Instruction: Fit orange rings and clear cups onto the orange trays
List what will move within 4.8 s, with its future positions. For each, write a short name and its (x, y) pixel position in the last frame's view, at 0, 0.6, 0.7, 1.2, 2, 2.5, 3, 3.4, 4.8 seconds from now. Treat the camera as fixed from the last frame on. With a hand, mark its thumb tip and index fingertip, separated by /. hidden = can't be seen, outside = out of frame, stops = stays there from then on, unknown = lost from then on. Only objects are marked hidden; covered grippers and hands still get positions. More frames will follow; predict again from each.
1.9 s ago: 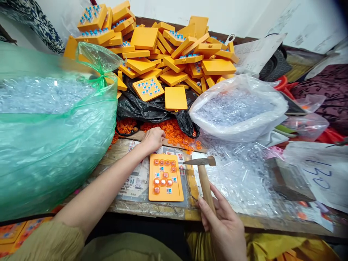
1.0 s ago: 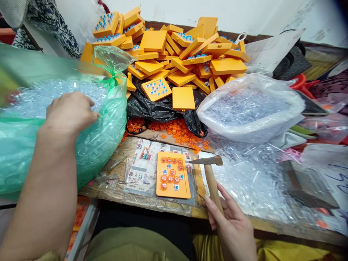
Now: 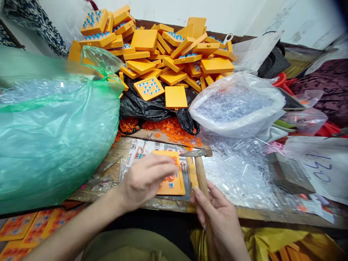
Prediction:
wooden-handled hammer: (202, 183) (189, 186) (193, 179) (184, 186) (182, 189) (194, 200) stops
orange tray with orange rings: (170, 174) (170, 174) (170, 174) (168, 174) (167, 175) (168, 174) (162, 179) (167, 191) (165, 189)
small clear plastic cup: (122, 137) (169, 183) (162, 169) (159, 169) (159, 171) (162, 171) hidden hidden hidden
clear plastic strip: hidden hidden hidden hidden hidden hidden hidden (215, 152) (287, 162)
left hand: (164, 167)/(179, 169) (165, 184)/(170, 176) (161, 174)/(162, 163) (154, 169)/(158, 155) (153, 167)/(160, 155) (157, 165)/(149, 155) (166, 174)/(160, 161) (169, 187)/(165, 169) (159, 176)/(154, 164)
right hand: (194, 187)/(193, 177) (178, 186)/(182, 174) (184, 187)/(188, 170) (186, 200)/(184, 179) (188, 205)/(183, 184) (183, 174)/(184, 163) (208, 168)/(198, 159) (217, 157)/(213, 152) (312, 156)/(309, 152)

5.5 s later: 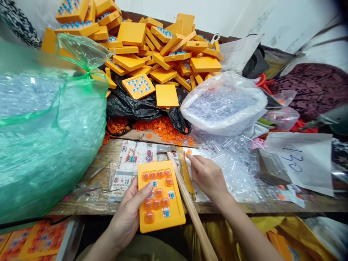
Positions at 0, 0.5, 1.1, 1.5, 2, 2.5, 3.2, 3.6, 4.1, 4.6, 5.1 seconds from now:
orange tray with orange rings: (160, 195) (161, 195) (164, 202) (164, 204) (163, 204) (163, 202) (166, 199) (163, 194) (158, 189) (157, 183) (157, 184)
long clear plastic cover: hidden hidden (163, 186) (161, 191) (159, 190) (160, 195) (161, 184) (157, 181) (154, 184) (154, 181) (153, 176)
long clear plastic cover: hidden hidden hidden hidden hidden hidden hidden (179, 204) (161, 213) (161, 204) (164, 203)
left hand: (155, 182)/(150, 168) (153, 182)/(149, 169) (160, 185)/(156, 170) (152, 183)/(153, 170) (150, 181)/(152, 172) (153, 185)/(154, 176) (152, 182)/(157, 173) (162, 204)/(146, 169) (168, 214)/(144, 170) (165, 200)/(145, 170) (163, 198)/(147, 166)
right hand: (194, 162)/(185, 158) (195, 161)/(186, 158) (174, 192)/(169, 189) (172, 192)/(164, 187) (169, 191)/(161, 188) (167, 189)/(181, 175) (210, 182)/(208, 176) (188, 203)/(186, 195) (170, 218)/(171, 213) (167, 200)/(182, 197) (205, 109)/(203, 97)

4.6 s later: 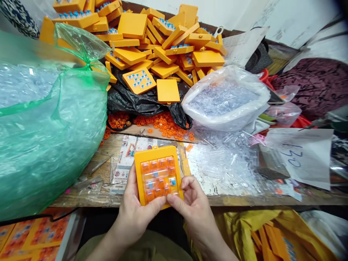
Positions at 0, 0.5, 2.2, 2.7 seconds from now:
orange tray with orange rings: (159, 176) (159, 177) (156, 189) (134, 206)
left hand: (167, 192)/(146, 163) (165, 190)/(148, 160) (167, 205)/(129, 186) (121, 229)/(118, 190)
right hand: (169, 192)/(183, 189) (207, 104)/(205, 93) (178, 183)/(184, 180) (163, 218)/(168, 190)

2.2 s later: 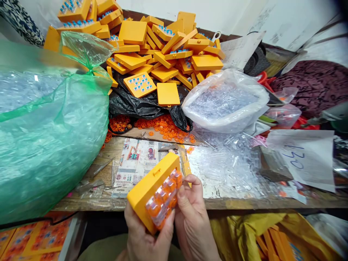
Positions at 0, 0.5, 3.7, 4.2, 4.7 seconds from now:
orange tray with orange rings: (158, 193) (135, 210) hidden hidden hidden
left hand: (169, 209)/(130, 189) (123, 234)/(119, 194) unknown
right hand: (180, 186)/(185, 183) (165, 222)/(169, 194) unknown

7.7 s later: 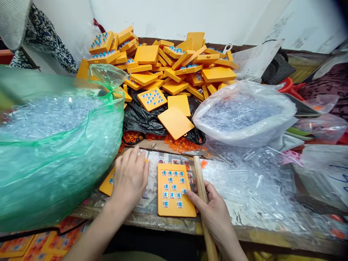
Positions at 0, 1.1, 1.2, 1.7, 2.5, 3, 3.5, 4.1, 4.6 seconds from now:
wooden-handled hammer: (202, 196) (208, 201) (204, 202) (202, 196) (197, 195) (206, 190) (203, 191) (207, 193) (210, 190)
orange tray with blue studs: (111, 181) (122, 178) stops
small orange ring: hidden (183, 188) (182, 195) (165, 171) stops
left hand: (146, 160)/(147, 151) (186, 190)/(191, 186) (186, 199)/(197, 195) (165, 172)/(167, 156) (163, 173)/(161, 151) (162, 145)/(166, 145) (170, 169)/(176, 157) (172, 162)/(173, 152) (171, 151)/(176, 148)
right hand: (186, 187)/(191, 183) (189, 191)/(195, 186) (185, 192)/(192, 185) (198, 203)/(196, 182) (195, 200)/(190, 180) (202, 195)/(205, 179) (202, 200)/(201, 182) (202, 199)/(202, 181) (204, 196)/(208, 181)

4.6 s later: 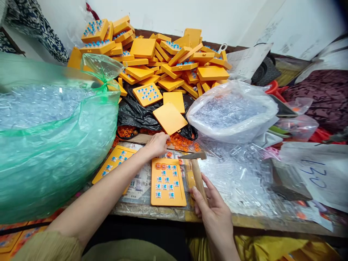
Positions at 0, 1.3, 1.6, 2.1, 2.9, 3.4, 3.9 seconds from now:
wooden-handled hammer: (198, 181) (199, 184) (196, 185) (203, 186) (202, 191) (202, 187) hidden
left hand: (164, 146)/(169, 143) (169, 168)/(173, 154) (169, 169)/(172, 152) (170, 155)/(172, 155) (168, 162)/(175, 150) (172, 167)/(178, 153) (182, 162)/(184, 165)
right hand: (194, 187)/(197, 174) (196, 194)/(195, 175) (196, 195)/(194, 175) (196, 191)/(203, 175) (197, 197)/(200, 181) (200, 198)/(198, 179) unknown

